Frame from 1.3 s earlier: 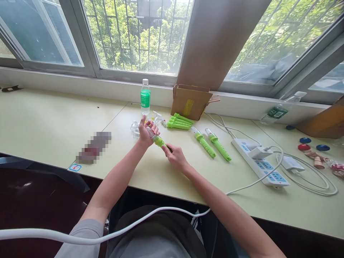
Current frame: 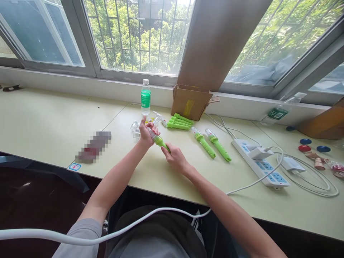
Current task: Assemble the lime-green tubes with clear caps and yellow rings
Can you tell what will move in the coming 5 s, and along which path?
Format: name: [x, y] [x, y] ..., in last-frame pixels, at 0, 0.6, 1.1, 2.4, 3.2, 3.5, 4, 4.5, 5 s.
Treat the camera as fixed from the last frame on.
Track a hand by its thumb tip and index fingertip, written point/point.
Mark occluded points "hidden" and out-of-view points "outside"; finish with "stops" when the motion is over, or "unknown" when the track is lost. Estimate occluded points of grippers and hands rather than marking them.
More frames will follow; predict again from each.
lime-green tube with clear cap: [162, 145] [162, 146] [162, 146] [183, 139] [195, 140] [198, 140] [200, 140] [201, 139] [204, 144]
left hand: [145, 116]/[151, 126] [144, 115]/[152, 126] [142, 114]/[151, 127] [168, 135]/[164, 128] [171, 145]/[169, 137] stops
right hand: [162, 148]/[163, 152] [165, 146]/[161, 152] [164, 146]/[159, 152] [184, 142]/[187, 141] [196, 141]/[199, 140] [199, 142]/[201, 141] [201, 143]/[203, 141] [203, 142]/[205, 139] [199, 140]/[195, 133]

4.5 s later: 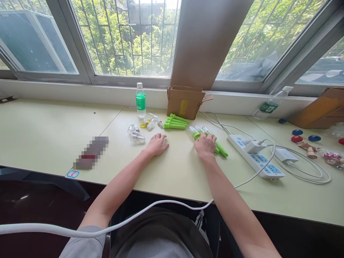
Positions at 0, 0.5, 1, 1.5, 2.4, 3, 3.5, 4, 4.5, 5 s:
lime-green tube without cap: [175, 127] [175, 127] [175, 127] [174, 127] [176, 133] [177, 134] stops
left hand: [169, 146]/[167, 138] [169, 146]/[167, 139] [169, 145]/[167, 138] [168, 145]/[167, 138] [168, 146]/[167, 138] [169, 146]/[167, 138] [168, 143]/[166, 134] [161, 136]/[160, 128] [160, 135]/[154, 125] [160, 134]/[153, 125]
right hand: [200, 140]/[201, 137] [195, 139]/[191, 132] [182, 141]/[178, 130] [175, 136]/[177, 127] [176, 137]/[177, 131] [176, 137]/[178, 134] stops

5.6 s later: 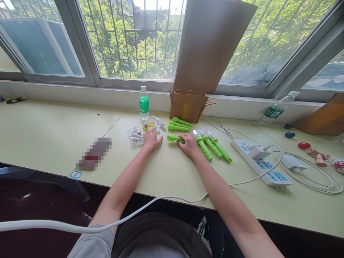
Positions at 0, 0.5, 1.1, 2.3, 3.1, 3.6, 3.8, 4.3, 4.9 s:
small yellow ring: hidden hidden [157, 132] [160, 135] [161, 135] [162, 133] [162, 135] [161, 138] [165, 137]
left hand: [162, 137]/[156, 128] [162, 138]/[157, 130] [158, 136]/[159, 130] [162, 135]/[162, 133] [163, 136]/[162, 132] [164, 136]/[165, 134] [165, 138]/[164, 137] [164, 140]/[162, 142] [167, 139]/[166, 137]

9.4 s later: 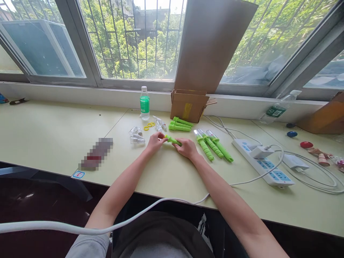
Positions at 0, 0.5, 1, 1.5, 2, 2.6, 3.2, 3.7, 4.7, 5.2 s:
right hand: [174, 145]/[174, 142] [174, 144]/[174, 143] [174, 143]/[173, 141] [173, 143]/[172, 142] [172, 142]/[175, 146] [172, 141]/[177, 147] stops

